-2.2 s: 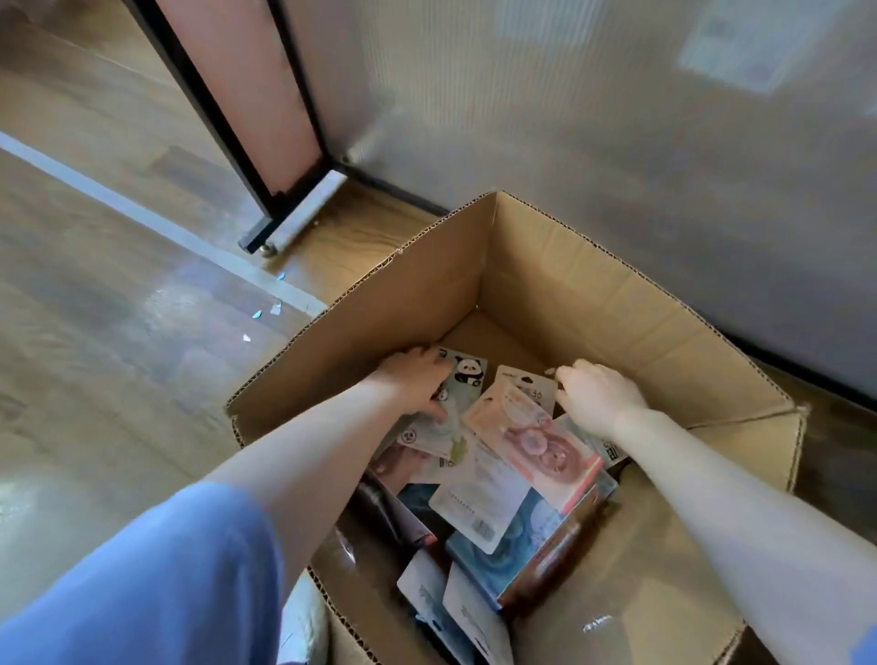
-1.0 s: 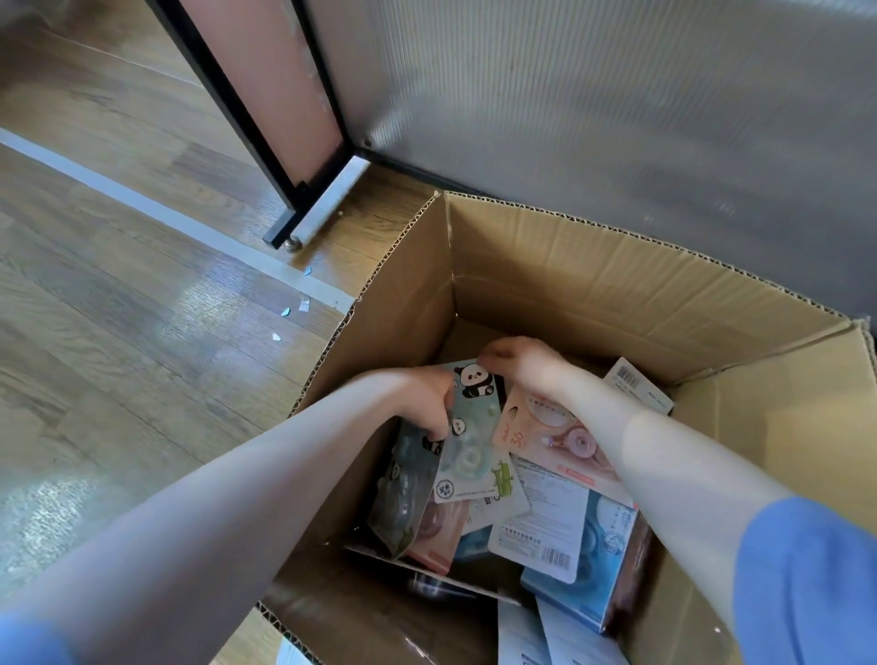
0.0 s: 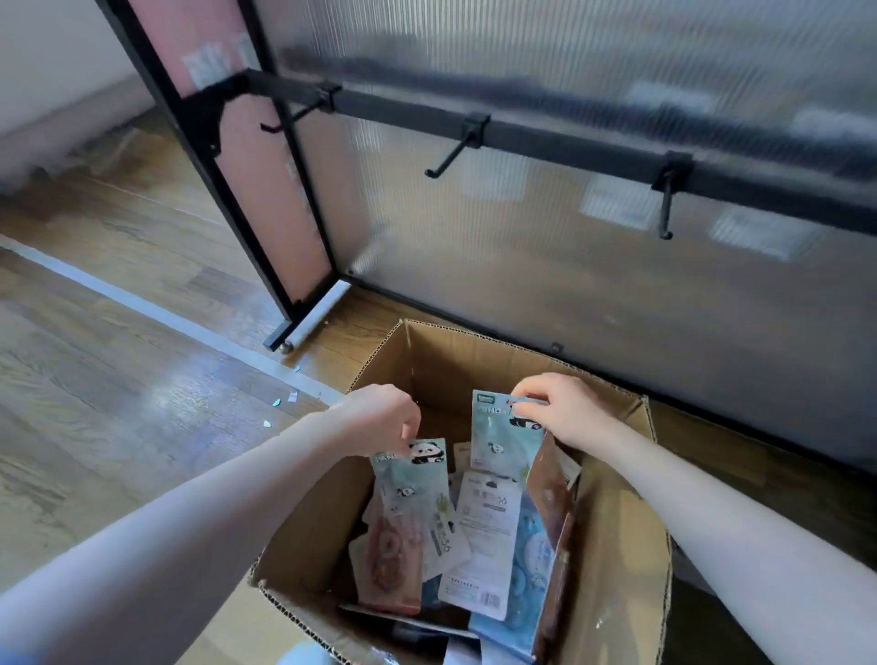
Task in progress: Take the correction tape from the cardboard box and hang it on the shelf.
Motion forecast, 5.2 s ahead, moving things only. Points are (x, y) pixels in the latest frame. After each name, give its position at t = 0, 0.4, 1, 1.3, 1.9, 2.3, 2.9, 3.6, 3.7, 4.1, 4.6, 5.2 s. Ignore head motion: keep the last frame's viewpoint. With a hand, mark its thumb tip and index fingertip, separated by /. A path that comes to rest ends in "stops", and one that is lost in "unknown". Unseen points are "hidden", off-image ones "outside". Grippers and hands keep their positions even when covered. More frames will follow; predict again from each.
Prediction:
green panda correction tape pack: (506, 437) (710, 413) hidden hidden hidden hidden hidden hidden hidden hidden hidden hidden
green panda correction tape pack: (412, 487) (450, 413) (741, 174) outside outside outside outside hidden hidden hidden hidden hidden
left hand: (412, 449)/(408, 441) (455, 371)/(445, 362) outside/(735, 4) outside unknown
right hand: (514, 406)/(509, 410) (590, 339)/(583, 348) outside unknown

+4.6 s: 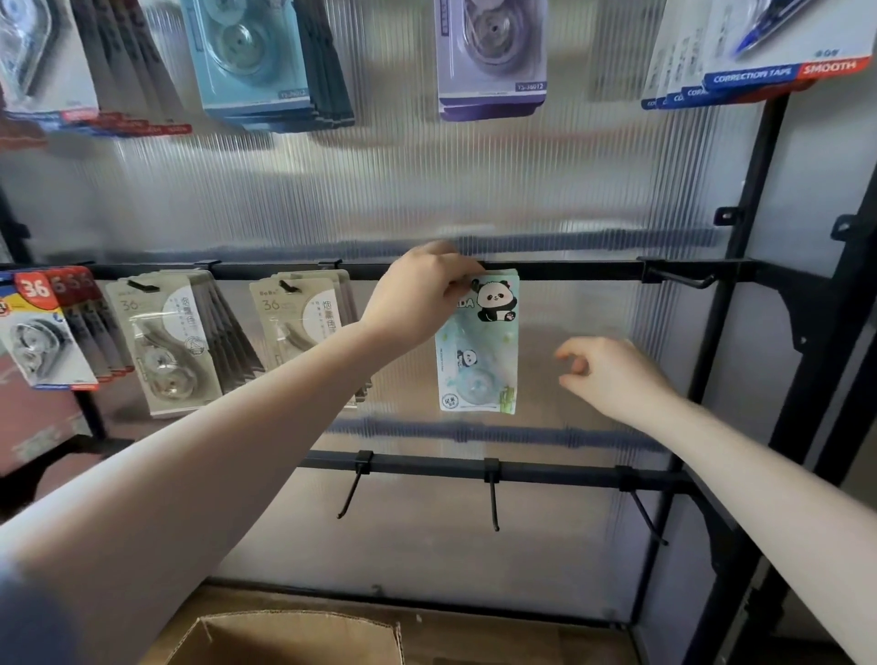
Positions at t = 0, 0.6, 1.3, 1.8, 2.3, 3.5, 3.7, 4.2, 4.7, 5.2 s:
pink correction tape pack: hidden hidden outside outside outside (359, 611) (397, 570) (538, 477) (676, 361) (732, 343)
pink correction tape pack: hidden hidden outside outside outside outside (263, 622) (416, 499) (524, 463) (553, 475)
left hand: (462, 281)/(481, 265) (383, 419)/(392, 378) outside outside outside (263, 612)/(271, 608) (301, 553)/(305, 547) (427, 426)/(426, 422) (522, 388)/(513, 380) (546, 398)/(541, 391)
right hand: (562, 370)/(550, 350) (535, 433)/(520, 425) outside outside outside (370, 559)/(372, 564) (402, 519)/(408, 524) (541, 418)/(541, 427) (676, 289)/(671, 294) (733, 262)/(721, 266)

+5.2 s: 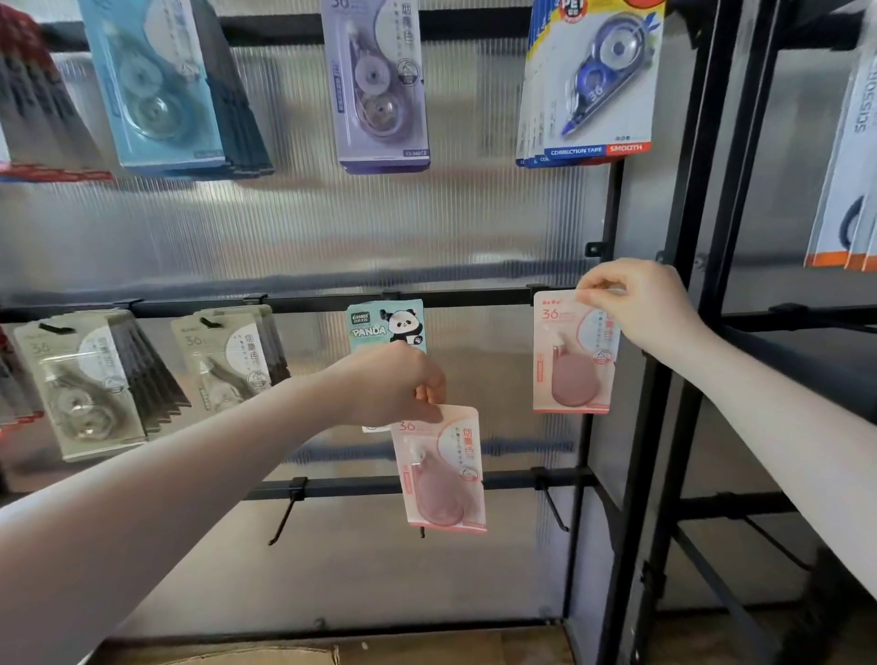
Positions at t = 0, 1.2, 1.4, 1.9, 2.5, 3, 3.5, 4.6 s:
pink correction tape pack: (575, 352) (551, 356) (553, 352) (530, 374) hidden hidden hidden hidden
pink correction tape pack: (440, 469) (460, 453) (487, 431) (575, 362) (573, 362) (557, 354) (555, 351) hidden
left hand: (443, 407)/(441, 402) (451, 391)/(456, 395) (485, 361)/(487, 363) (563, 290)/(567, 289) (562, 289)/(572, 296) (547, 290)/(558, 294) (430, 417)/(441, 387) outside
right hand: (580, 289)/(574, 292) (569, 289)/(550, 290) (591, 290)/(570, 277) (658, 396)/(649, 396) (642, 429)/(632, 418) (629, 445)/(621, 432) (532, 469)/(526, 464) outside

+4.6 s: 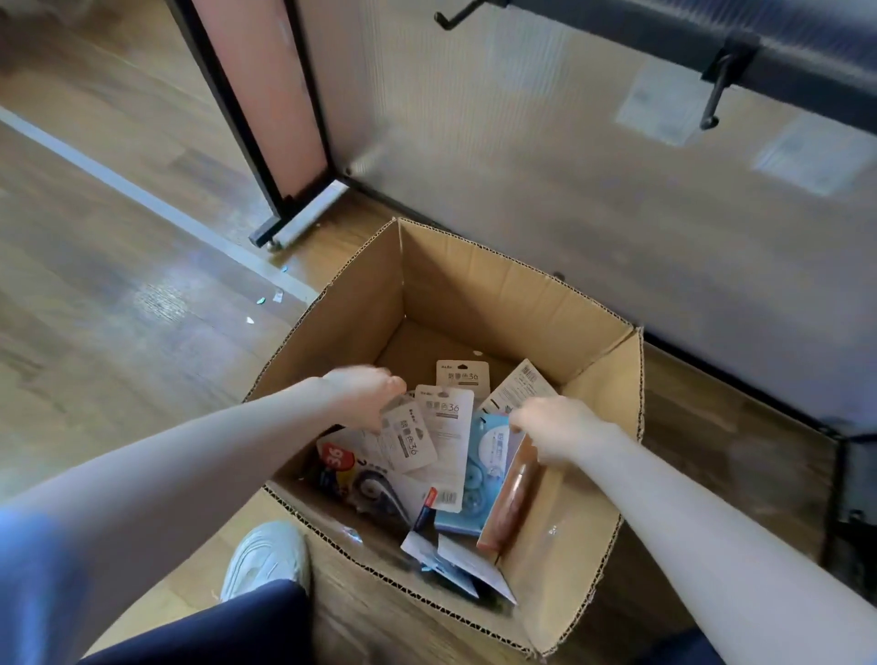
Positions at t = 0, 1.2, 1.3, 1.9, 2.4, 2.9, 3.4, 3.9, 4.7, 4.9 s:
pink correction tape pack: (510, 496) (504, 482) (504, 475) (501, 480) (525, 476) (531, 484) (531, 490) (550, 451) (786, 370) outside
purple correction tape pack: hidden hidden hidden hidden (392, 526) (376, 559) (365, 542) (453, 441) (541, 387) (677, 329)
left hand: (388, 425)/(403, 391) (369, 446)/(358, 442) (374, 439)/(362, 441) (353, 469)/(358, 467) (416, 531)/(415, 507) (399, 575)/(376, 537) (387, 562)/(414, 505) (423, 477)/(454, 430) (592, 297)/(571, 316) (712, 228)/(793, 230)
right hand: (535, 433)/(515, 424) (509, 436)/(520, 437) (501, 426)/(516, 427) (519, 428)/(522, 435) (566, 418)/(559, 411) (560, 417)/(547, 415) (556, 424)/(549, 432) (568, 407)/(575, 424) outside/(867, 329) outside

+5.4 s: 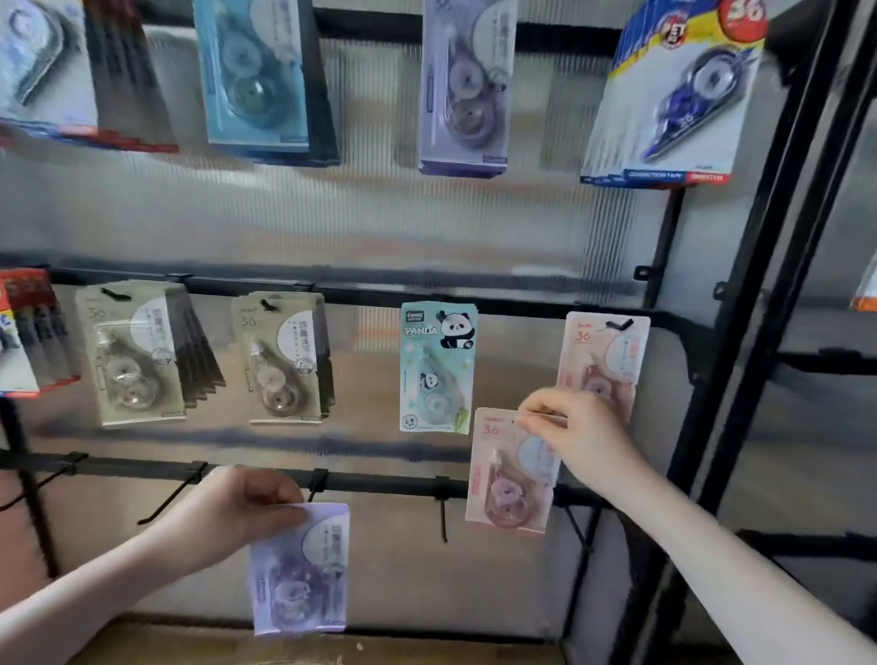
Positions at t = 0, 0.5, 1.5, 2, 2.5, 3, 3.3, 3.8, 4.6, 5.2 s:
pink correction tape pack: (513, 470) (597, 409) (624, 390) (591, 363) stops
purple correction tape pack: (300, 569) (411, 491) (420, 470) (413, 380) outside outside outside outside outside outside
left hand: (314, 517)/(294, 522) (410, 439)/(400, 441) (417, 410)/(413, 412) (419, 326)/(412, 334) outside outside outside outside outside (174, 164)/(195, 159)
right hand: (518, 420)/(515, 427) (607, 345)/(600, 352) (636, 313)/(617, 317) (625, 288)/(615, 287) (561, 207)/(549, 218) (600, 82)/(587, 114) (587, 59)/(573, 90) (569, 86)/(565, 112) (547, 105)/(544, 124) (385, 229)/(389, 255)

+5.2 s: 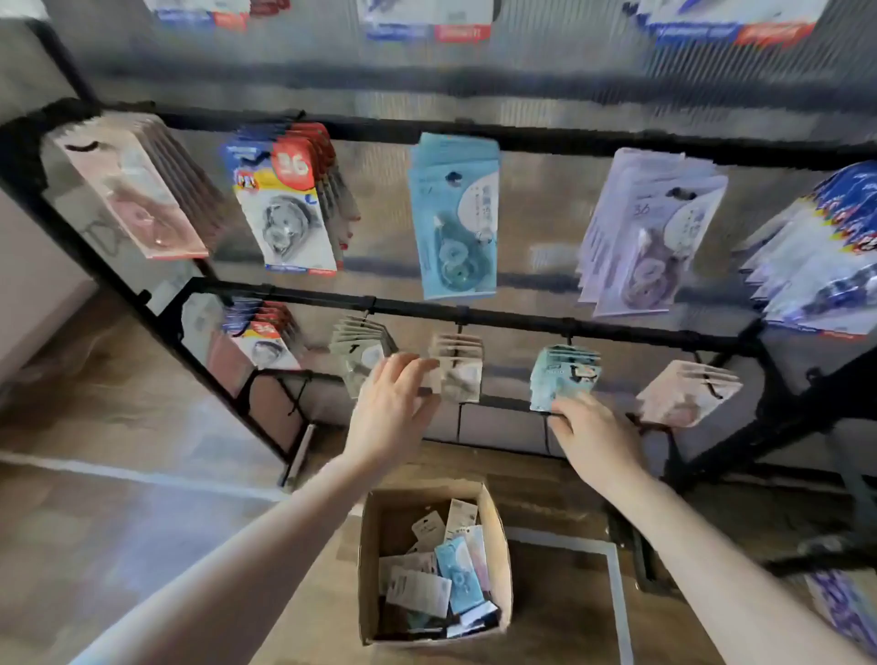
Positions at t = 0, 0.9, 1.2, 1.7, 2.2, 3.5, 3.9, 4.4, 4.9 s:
blue correction tape pack: (459, 573) (459, 573) (451, 589) (448, 558) (445, 519) (270, 465) (281, 453) (284, 451) (288, 460)
purple correction tape pack with white back: (418, 591) (418, 591) (409, 595) (397, 585) (397, 564) (227, 530) (229, 529) (235, 535) (262, 540)
left hand: (435, 397)/(432, 366) (400, 592)/(404, 577) (391, 601)/(395, 600) (403, 571)/(400, 567) (377, 529)/(390, 527) (258, 492)/(267, 488) (260, 495)/(262, 496) (250, 494)/(263, 495) (277, 490)/(280, 486)
right hand: (553, 409)/(550, 405) (457, 558)/(450, 547) (451, 569)/(444, 553) (452, 541)/(456, 545) (447, 489)/(449, 493) (286, 419)/(285, 417) (295, 410)/(294, 412) (303, 416)/(300, 405) (345, 452)/(341, 438)

